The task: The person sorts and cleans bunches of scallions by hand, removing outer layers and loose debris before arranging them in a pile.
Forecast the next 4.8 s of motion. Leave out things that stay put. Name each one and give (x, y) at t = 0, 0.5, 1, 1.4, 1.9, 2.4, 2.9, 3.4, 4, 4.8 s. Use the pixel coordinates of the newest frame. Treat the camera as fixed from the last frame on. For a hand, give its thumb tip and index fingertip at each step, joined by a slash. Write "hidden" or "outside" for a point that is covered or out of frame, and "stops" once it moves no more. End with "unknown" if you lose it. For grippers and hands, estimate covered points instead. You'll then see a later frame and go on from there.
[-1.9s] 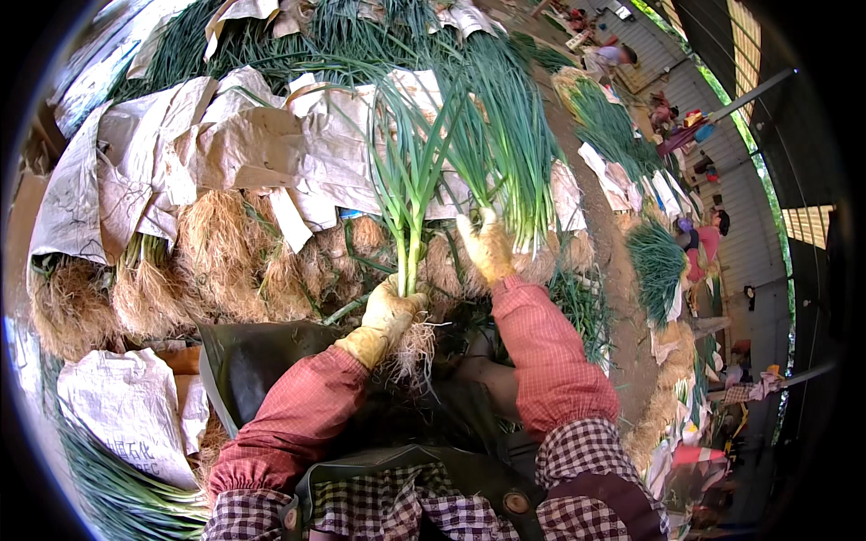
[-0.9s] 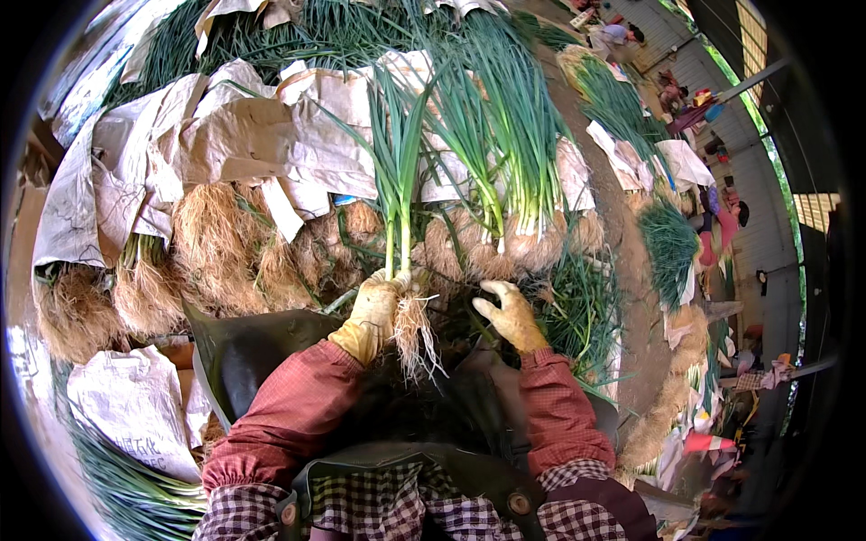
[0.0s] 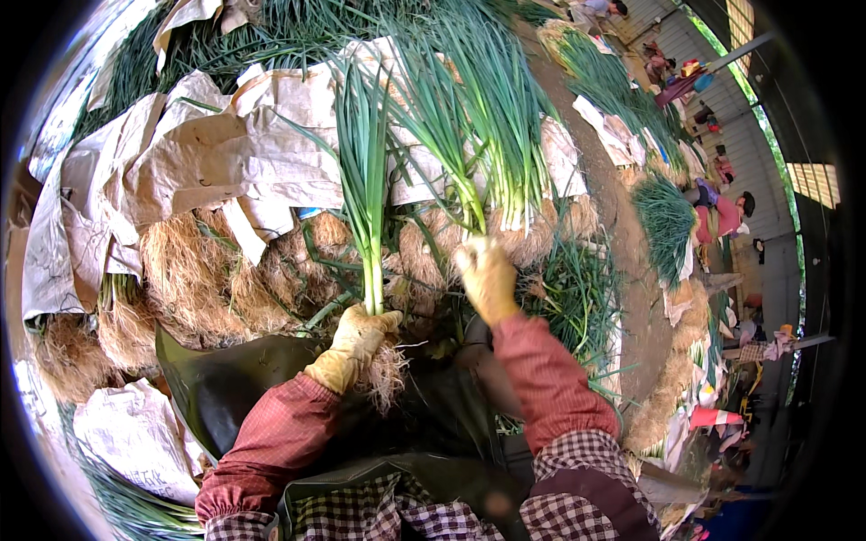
bunch of scallions: (371, 237) (367, 240) (372, 245) (369, 241) (350, 240) (344, 234) (364, 233) (354, 241) (334, 222) (344, 218)
thin single scallion: hidden hidden hidden (414, 251) (405, 223) (373, 221) (391, 246) (518, 262) (607, 276) (583, 326)
left hand: (399, 315)/(390, 315) (408, 308)/(408, 309) (415, 327)/(412, 323) (406, 311)/(404, 309) (381, 305)/(391, 294) (377, 295)/(376, 299) (397, 304)/(390, 299) (381, 318)/(378, 304) (366, 301)/(366, 293) (374, 293)/(370, 286)
right hand: (465, 253)/(474, 248) (402, 272)/(405, 275) (404, 291)/(398, 295) (407, 317)/(400, 318) (400, 296)/(378, 277) (376, 322)/(379, 318) (504, 253)/(490, 259) (361, 280)/(354, 285) (586, 309)/(577, 301) (373, 267)/(379, 267)

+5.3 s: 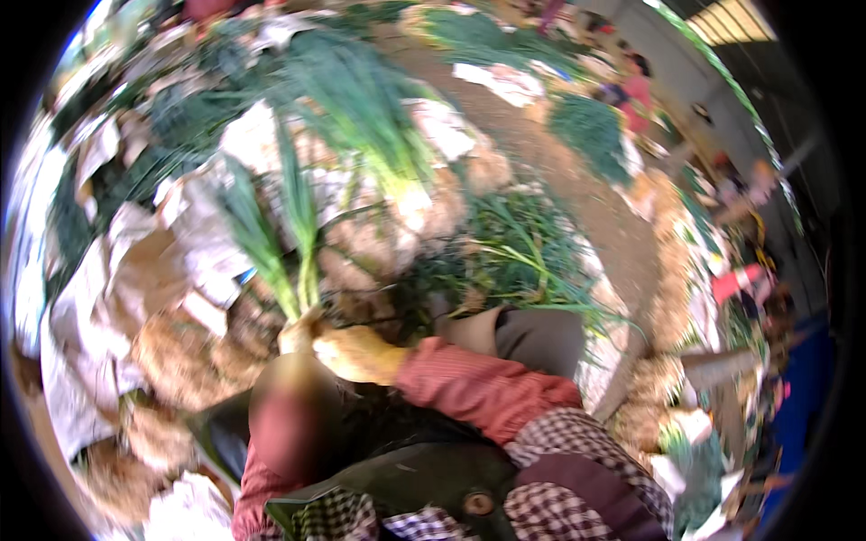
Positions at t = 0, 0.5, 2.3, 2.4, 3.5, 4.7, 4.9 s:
bunch of scallions: (281, 270) (290, 290) (277, 276) (281, 270) (271, 277) (275, 294) (283, 295)
left hand: (311, 307)/(316, 310) (322, 330)/(330, 328) (313, 322)/(319, 326) (317, 325)/(321, 330) (333, 335)/(327, 328) (332, 325)/(327, 325) (334, 320)/(329, 324)
right hand: (323, 360)/(328, 358) (326, 269)/(318, 283) (363, 333)/(373, 328) (353, 326)/(360, 321) (385, 200)/(398, 195) (326, 273)/(336, 266) (345, 320)/(352, 323)

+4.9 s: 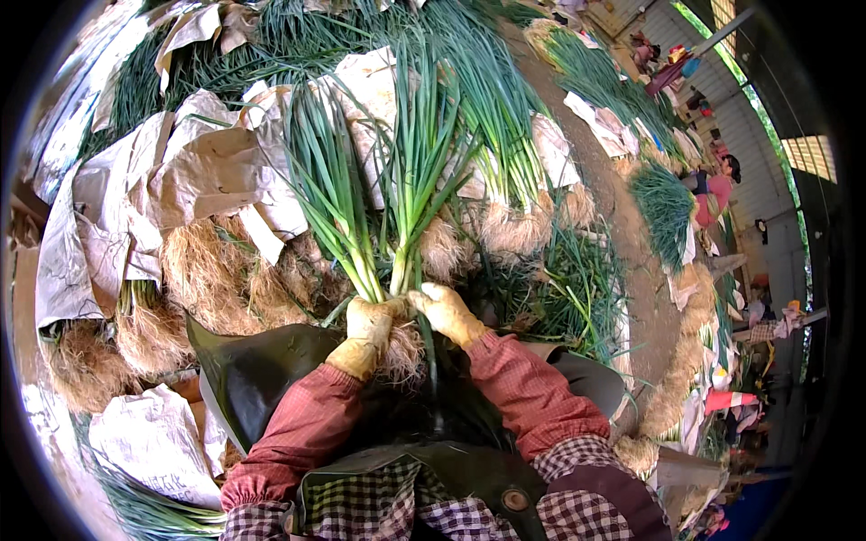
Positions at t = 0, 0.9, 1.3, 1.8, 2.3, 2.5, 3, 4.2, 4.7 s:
bunch of scallions: (359, 250) (332, 253) (360, 250) (354, 249) (335, 240) (358, 243) (365, 246) (363, 239) (360, 233)
left hand: (404, 297)/(397, 298) (382, 304)/(374, 300) (396, 305)/(395, 301) (402, 291)/(404, 297) (381, 304)/(386, 301) (398, 314)/(401, 310) (402, 325)/(400, 321) (394, 301)/(395, 297) (383, 288)/(394, 287)
right hand: (410, 299)/(414, 304) (428, 245)/(425, 239) (400, 300)/(401, 273) (418, 296)/(420, 294) (412, 256)/(408, 259) (393, 233)/(393, 239) (393, 161)/(400, 152) (398, 283)/(400, 286) (449, 256)/(455, 252)

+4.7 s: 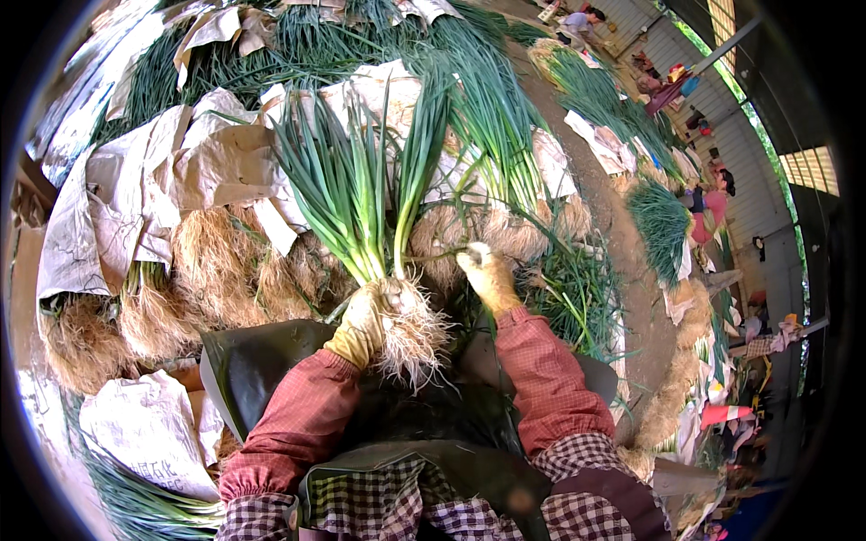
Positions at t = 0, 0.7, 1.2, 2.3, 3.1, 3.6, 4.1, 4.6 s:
bunch of scallions: (368, 230) (361, 239) (366, 237) (360, 242) (367, 241) (356, 236) (360, 240) (352, 245)
left hand: (388, 283)/(398, 283) (391, 299)/(397, 299) (396, 294)/(398, 294) (384, 306)/(394, 316) (384, 304)/(389, 299) (383, 294)/(388, 291) stops
right hand: (451, 256)/(456, 253) (412, 241)/(389, 247) (397, 257)/(388, 252) (385, 270)/(384, 272) (389, 271)/(406, 255) (396, 293)/(399, 290) (404, 293)/(399, 268) (404, 297)/(399, 301)

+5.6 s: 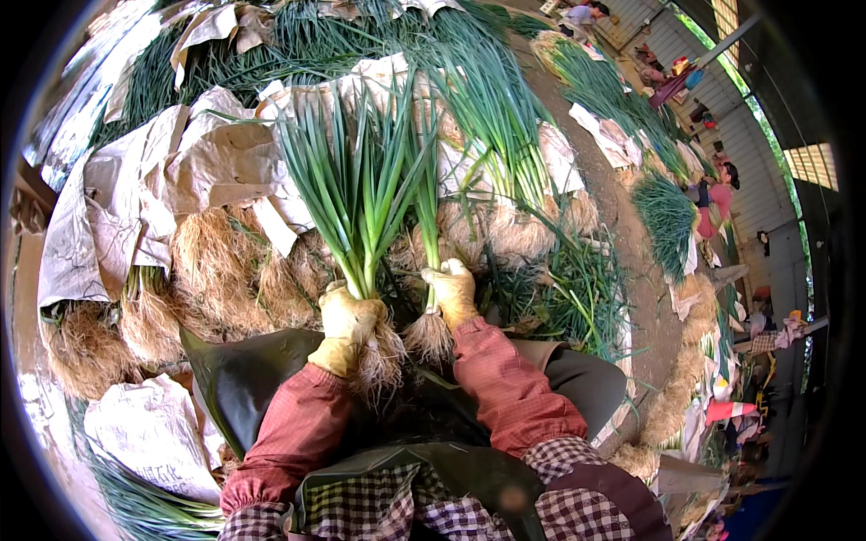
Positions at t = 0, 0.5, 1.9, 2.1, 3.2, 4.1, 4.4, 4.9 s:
bunch of scallions: (355, 230) (383, 244) (378, 221) (346, 229) (380, 246) (368, 252) (365, 244) (368, 244)
small clump of scallions: hidden (500, 163) (496, 151) (465, 175) (467, 164) stops
left hand: (380, 305)/(373, 299) (401, 312)/(409, 313) (400, 309)/(409, 294) (381, 296)/(392, 282) (401, 308)/(416, 303) (397, 315)/(411, 312) (399, 310)/(413, 297) (415, 302)/(432, 299)
right hand: (423, 269)/(432, 270) (410, 274)/(406, 275) (489, 212)/(491, 212) (431, 267)/(427, 263) (430, 249)/(423, 268) (427, 308)/(418, 310) (456, 267)/(445, 268) (462, 275)/(456, 278)

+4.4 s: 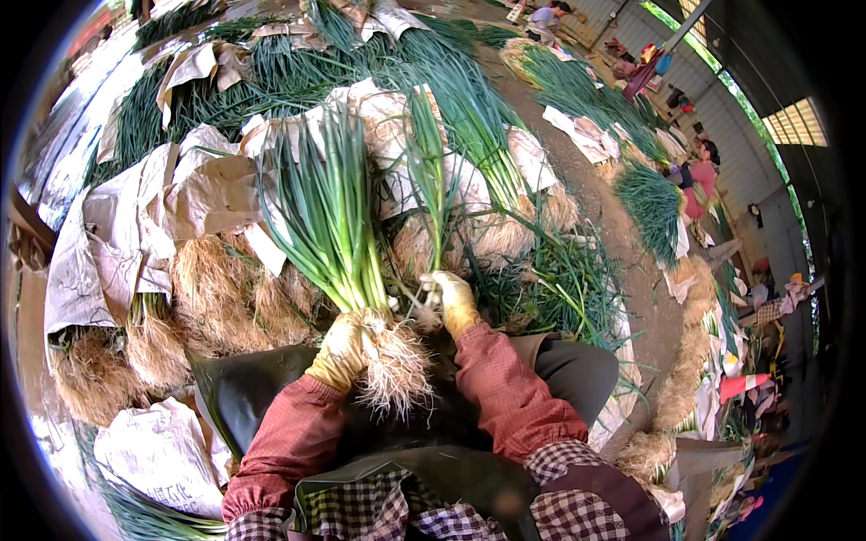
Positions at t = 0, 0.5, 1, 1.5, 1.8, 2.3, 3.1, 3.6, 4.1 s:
bunch of scallions: (345, 257) (349, 258) (325, 245) (318, 247) (348, 258) (336, 258) (309, 286) (318, 298) (322, 283)
small clump of scallions: (430, 176) (430, 176) (430, 176) (402, 178) (386, 217) (367, 233) (377, 266) hidden hidden
left hand: (382, 316)/(394, 303) (398, 308)/(414, 304) (354, 300)/(375, 282) (356, 304)/(367, 303) (374, 315)/(381, 315) (366, 315)/(370, 313) (335, 376)/(354, 362) (345, 362)/(366, 355) (359, 349)/(372, 340)
right hand: (435, 274)/(425, 276) (443, 281)/(438, 284) (460, 262)/(469, 255) (411, 250)/(402, 254) (390, 282)/(387, 287) (373, 265)/(373, 274) (478, 117)/(477, 130) (392, 299)/(390, 298) (406, 290)/(389, 300)

